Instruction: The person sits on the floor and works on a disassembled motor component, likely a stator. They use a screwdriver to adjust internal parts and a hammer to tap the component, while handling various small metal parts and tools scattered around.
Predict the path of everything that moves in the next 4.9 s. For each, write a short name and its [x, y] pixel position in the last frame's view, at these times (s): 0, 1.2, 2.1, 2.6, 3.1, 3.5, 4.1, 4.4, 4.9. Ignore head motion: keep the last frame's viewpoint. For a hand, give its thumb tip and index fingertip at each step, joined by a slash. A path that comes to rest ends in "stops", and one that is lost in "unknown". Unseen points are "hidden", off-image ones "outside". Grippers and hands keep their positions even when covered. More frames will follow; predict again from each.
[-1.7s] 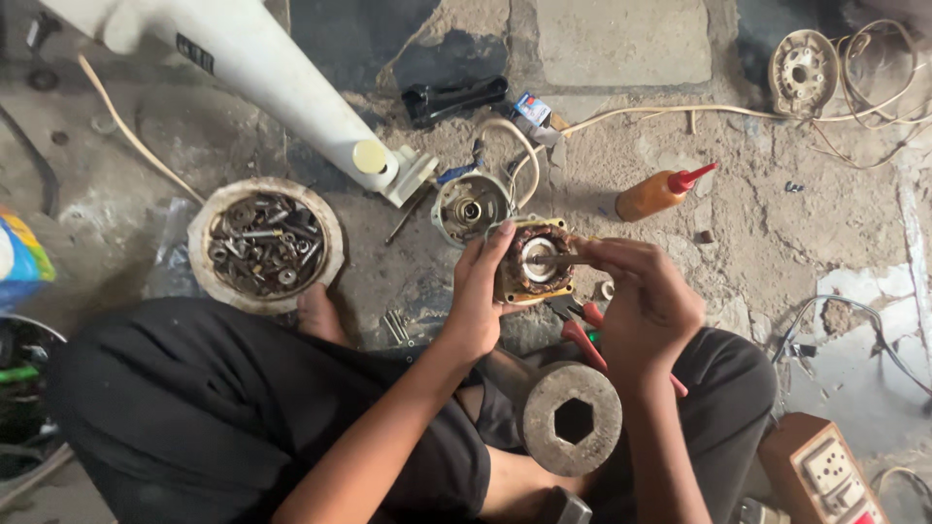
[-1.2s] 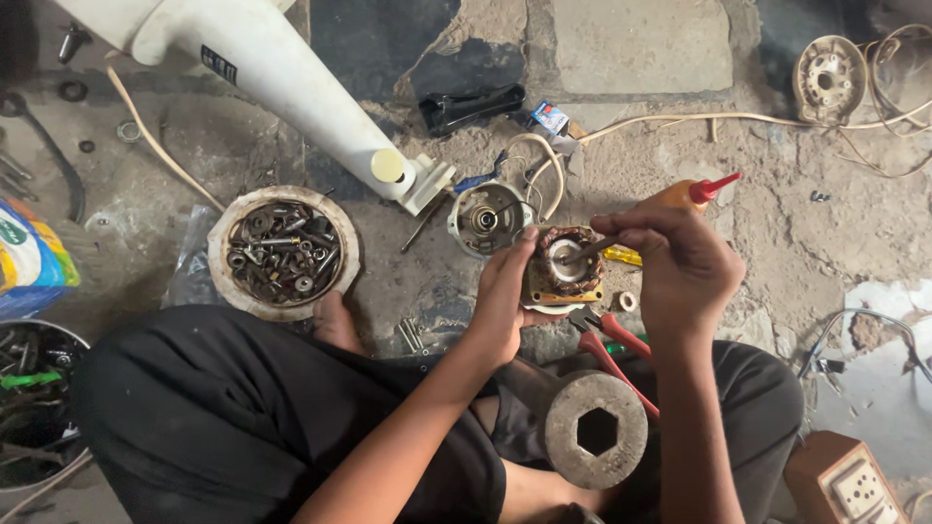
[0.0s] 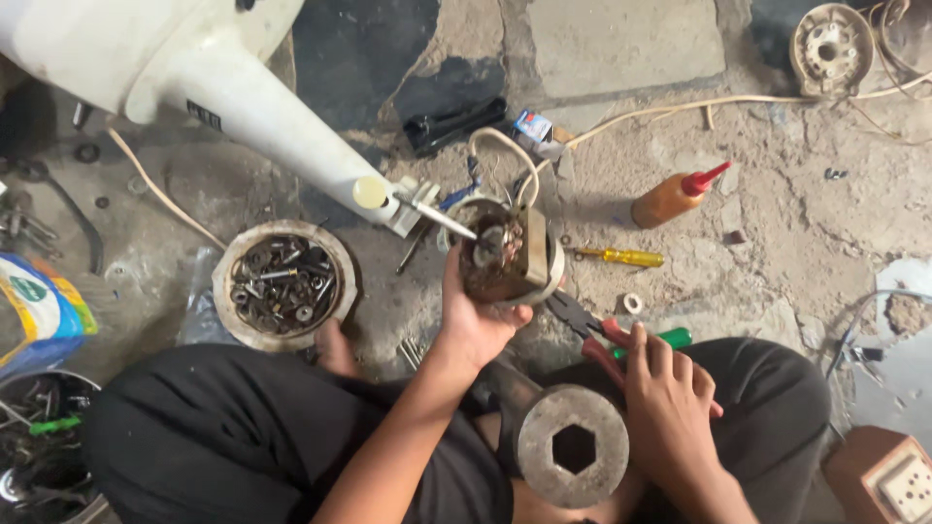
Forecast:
fan motor stator with rotor shaft: [510, 255] [518, 281] [485, 278] [493, 255] [503, 259] [509, 262] [518, 266] [533, 266] [540, 276]
red-handled pliers: [594, 336] [601, 276] [642, 293] [633, 299] [638, 363] [585, 366] [626, 381] [643, 403] [588, 521]
left hand: [460, 245]/[512, 239] [479, 244]/[502, 244] [459, 250]/[523, 240] [449, 248]/[498, 232] [456, 237]/[482, 230] [461, 242]/[480, 240] [472, 240]/[487, 250] [492, 237]/[493, 255] [506, 253]/[498, 261]
right hand: [599, 382]/[642, 327] [618, 322]/[616, 293] [660, 332]/[634, 311] [642, 340]/[628, 315] [653, 414]/[654, 351] [613, 412]/[619, 364] [651, 426]/[653, 373] [656, 445]/[665, 387] [611, 292]/[621, 243]

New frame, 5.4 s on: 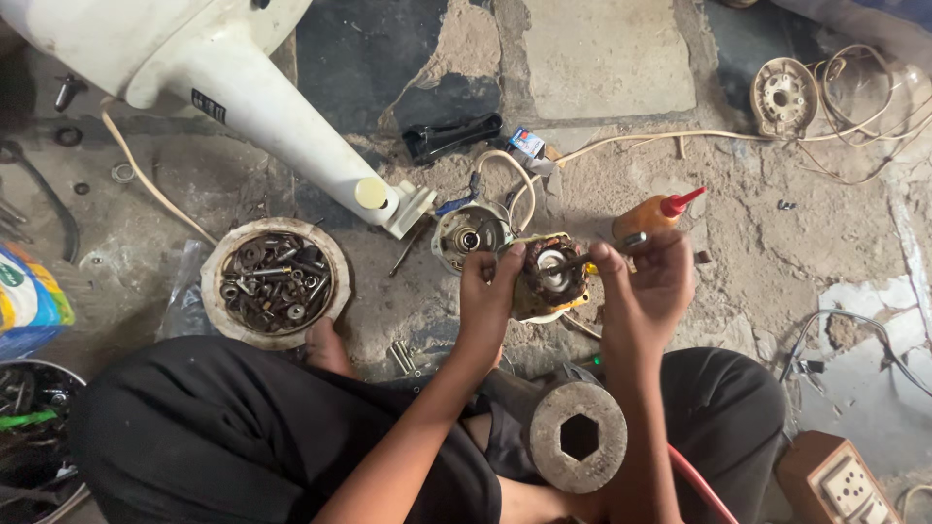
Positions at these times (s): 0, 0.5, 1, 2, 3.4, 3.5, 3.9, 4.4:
fan motor stator with rotor shaft: [548, 275] [549, 274] [550, 275] [545, 267] [518, 282] stops
left hand: [513, 253]/[506, 268] [515, 250]/[506, 263] [520, 251]/[507, 261] [506, 246]/[504, 242] [462, 248]/[514, 249] [473, 249]/[519, 248] [469, 252]/[513, 251] [464, 252]/[511, 255]
right hand: [603, 250]/[630, 237] [597, 254]/[616, 227] [607, 265]/[633, 231] [601, 293]/[603, 279] [531, 345]/[554, 233] [534, 348]/[557, 239] [538, 344]/[561, 238] [593, 300]/[566, 242]

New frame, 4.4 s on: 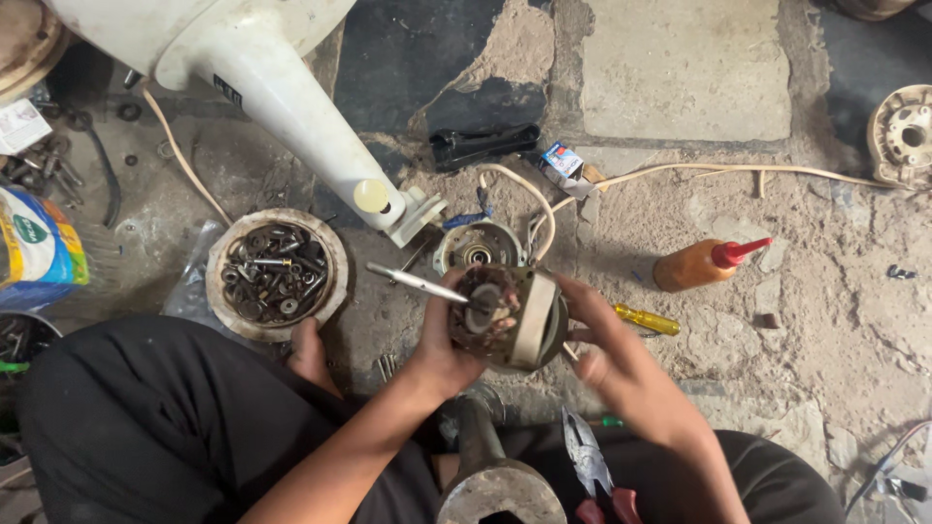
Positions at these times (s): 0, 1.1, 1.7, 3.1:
fan motor stator with rotor shaft: [508, 317] [567, 342] [588, 369] [616, 313]
left hand: [453, 269]/[505, 280] [559, 356]/[542, 303] [450, 263]/[470, 262] [459, 221]/[449, 237]
right hand: [570, 350]/[567, 276] [623, 285]/[567, 282] [614, 303]/[568, 308] [694, 280]/[612, 254]

